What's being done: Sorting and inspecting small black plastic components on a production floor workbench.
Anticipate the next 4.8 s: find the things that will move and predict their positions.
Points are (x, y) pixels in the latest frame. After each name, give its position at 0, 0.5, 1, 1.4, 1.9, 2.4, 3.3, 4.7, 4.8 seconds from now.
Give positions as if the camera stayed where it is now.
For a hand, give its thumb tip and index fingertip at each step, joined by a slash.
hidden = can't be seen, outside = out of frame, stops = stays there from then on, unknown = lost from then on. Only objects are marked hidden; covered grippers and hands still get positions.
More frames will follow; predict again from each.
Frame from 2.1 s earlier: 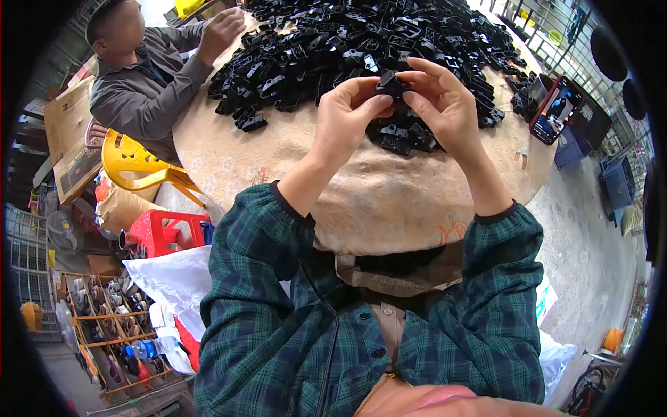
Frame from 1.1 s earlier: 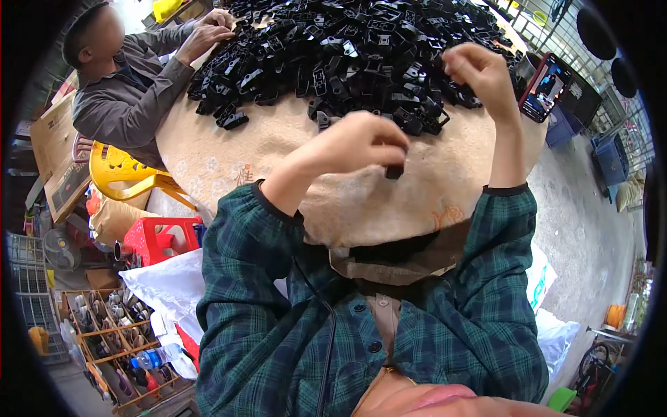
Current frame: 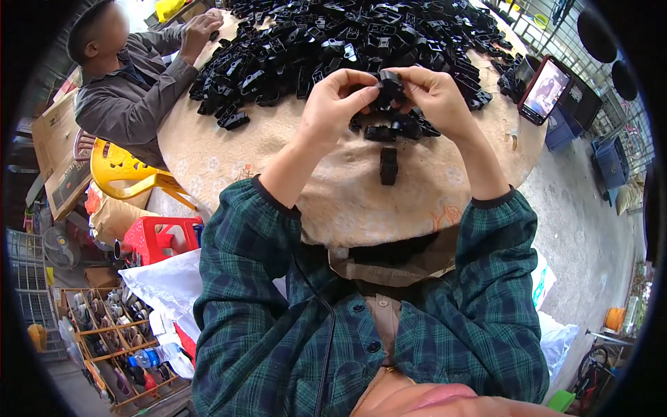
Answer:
black plastic component: (388, 91) (379, 84) (374, 87) (374, 80) (375, 82) (370, 87) (386, 230) stops
left hand: (373, 90)/(373, 80) (373, 85)/(370, 67) (368, 77)/(378, 70) (370, 84)/(363, 59) (381, 90)/(369, 62) (364, 83)/(367, 57) (370, 134)/(374, 109) (372, 88)/(377, 75) (372, 87)/(375, 74)
right hand: (403, 83)/(385, 73) (400, 84)/(384, 73) (395, 85)/(388, 70) (402, 79)/(392, 68) (398, 84)/(384, 72) (390, 85)/(379, 75) (412, 82)/(399, 61) (393, 95)/(380, 71) (391, 98)/(377, 70)

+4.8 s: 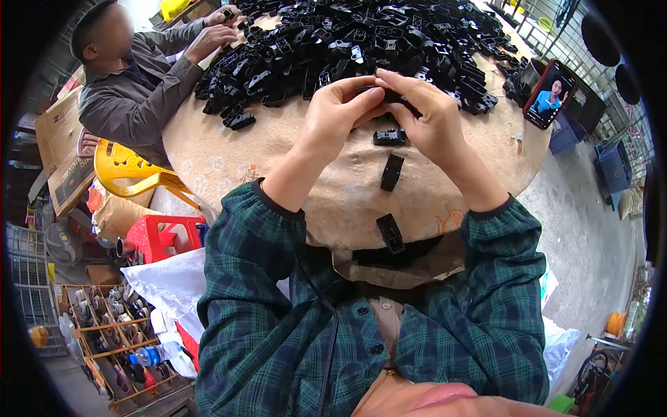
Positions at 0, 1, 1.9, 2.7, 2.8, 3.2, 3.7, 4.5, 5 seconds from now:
black plastic component: (388, 96) (368, 168) stops
black plastic component: hidden hidden hidden hidden hidden (380, 69) (377, 71) (364, 87) (339, 173)
black plastic component: hidden hidden (346, 121) (353, 129) (354, 129) stops
left hand: (379, 91)/(382, 77) (376, 121)/(364, 112) (342, 131)/(351, 101) (384, 126)/(385, 115) (384, 124)/(384, 114) (366, 72)/(369, 62) (367, 73)/(367, 61) (362, 83)/(365, 69) (346, 142)/(339, 118)
right hand: (397, 102)/(383, 73) (412, 108)/(416, 92) (409, 60)/(420, 42) (390, 73)/(388, 49) (389, 75)/(388, 50) (390, 80)/(389, 56) (390, 84)/(389, 55) (379, 102)/(383, 69) (391, 106)/(378, 82)

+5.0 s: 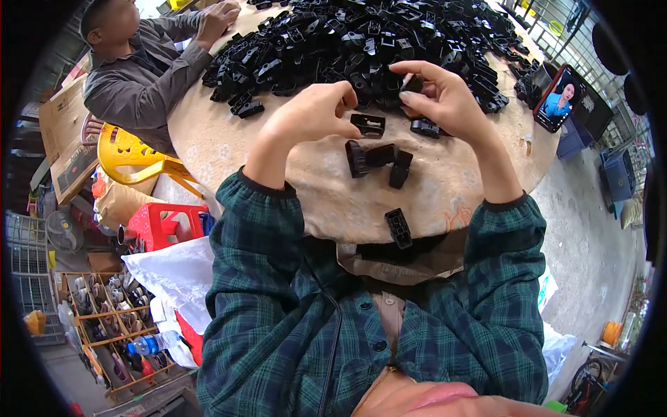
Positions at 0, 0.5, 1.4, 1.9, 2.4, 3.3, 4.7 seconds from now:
black plastic component: (368, 125) (368, 121) (378, 125) (385, 162) stops
black plastic component: hidden hidden hidden hidden hidden (389, 80) (381, 142)
left hand: (356, 134)/(350, 109) (362, 131)/(358, 112) (361, 124)/(366, 117) (374, 113)/(375, 105) (360, 112)/(359, 94) (392, 87)/(388, 70) (403, 98)/(400, 79)
right hand: (404, 100)/(391, 75) (385, 123)/(374, 110) (381, 138)/(384, 126) (448, 72)/(436, 56) (421, 86)/(413, 72) (406, 92)/(404, 83) (443, 70)/(426, 61)

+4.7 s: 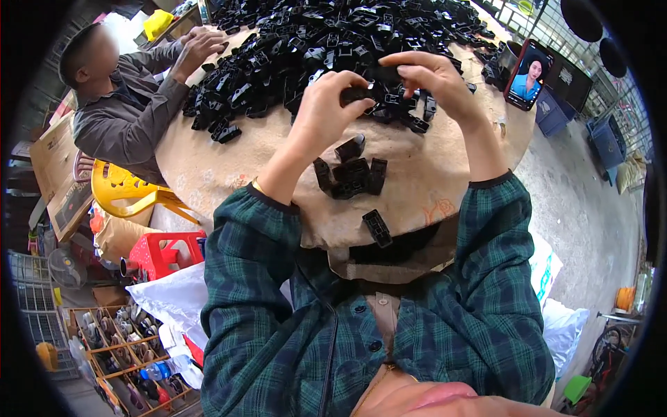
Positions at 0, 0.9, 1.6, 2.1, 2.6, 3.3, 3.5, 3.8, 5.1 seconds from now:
black plastic component: (356, 95) (369, 81) (350, 77) (409, 167) stops
black plastic component: hidden hidden hidden hidden (359, 88) (369, 71) (369, 70) (368, 72) (393, 210)
left hand: (369, 103)/(364, 85) (362, 85)/(360, 65) (358, 79)/(358, 63) (396, 131)/(392, 115) (364, 90)/(359, 81) (360, 80)/(360, 64) (357, 80)/(358, 62) (358, 80)/(360, 63) (377, 113)/(370, 104)
right hand: (401, 69)/(385, 63) (385, 89)/(374, 87) (389, 70)/(386, 46) (449, 75)/(454, 60) (392, 88)/(381, 47) (378, 83)/(370, 56) (378, 82)/(371, 55) (378, 84)/(370, 59) (447, 57)/(448, 47)

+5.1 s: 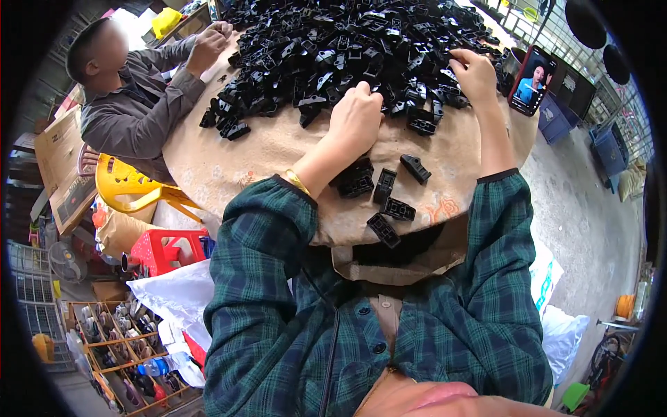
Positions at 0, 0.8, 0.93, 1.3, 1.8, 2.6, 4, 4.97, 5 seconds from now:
black plastic component: hidden (380, 83) (381, 82) (380, 83) (371, 77) (365, 81) (392, 159) stops
left hand: (382, 116)/(375, 107) (374, 84)/(379, 75) (379, 90)/(375, 74) (377, 91)/(374, 75) (369, 87)/(369, 67) (372, 89)/(374, 76) (380, 84)/(374, 66) (379, 77)/(380, 62) (380, 80)/(380, 65)
right hand: (451, 62)/(452, 52) (391, 76)/(383, 65) (390, 75)/(383, 66) (395, 67)/(382, 64) (389, 73)/(373, 72) (423, 47)/(407, 46) (392, 79)/(385, 55) (397, 77)/(406, 39) (413, 67)/(419, 36)

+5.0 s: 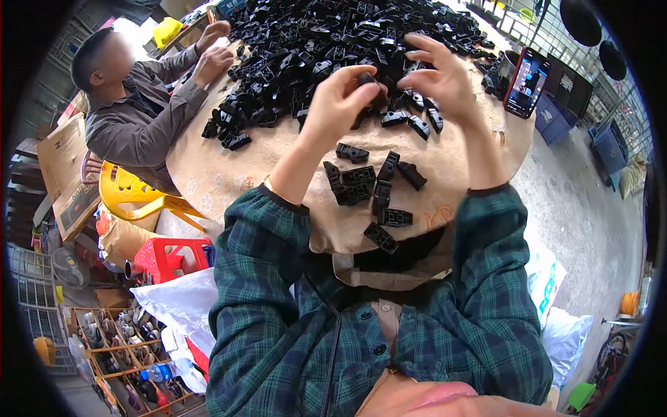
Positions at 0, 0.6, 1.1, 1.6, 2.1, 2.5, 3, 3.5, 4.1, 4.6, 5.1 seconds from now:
black plastic component: (369, 83) (375, 121) (379, 152) stops
black plastic component: hidden hidden (389, 90) (384, 83) (384, 79) (382, 82) (370, 82) (424, 153) stops
left hand: (380, 89)/(379, 74) (397, 127)/(395, 114) (388, 101)/(386, 88) (379, 88)/(374, 70) (376, 87)/(374, 69) (376, 87)/(375, 69) (373, 84)/(371, 65) (435, 165)/(439, 145) (404, 145)/(415, 130) (369, 80)/(376, 76) (379, 92)/(378, 74)
right hand: (410, 75)/(416, 44) (466, 100)/(459, 88) (404, 78)/(397, 73) (395, 81)/(385, 81) (403, 78)/(396, 73) (398, 80)/(394, 75) (381, 90)/(377, 80) (459, 75)/(459, 70) (458, 67)/(460, 61) (394, 82)/(384, 77) (398, 83)/(389, 79)

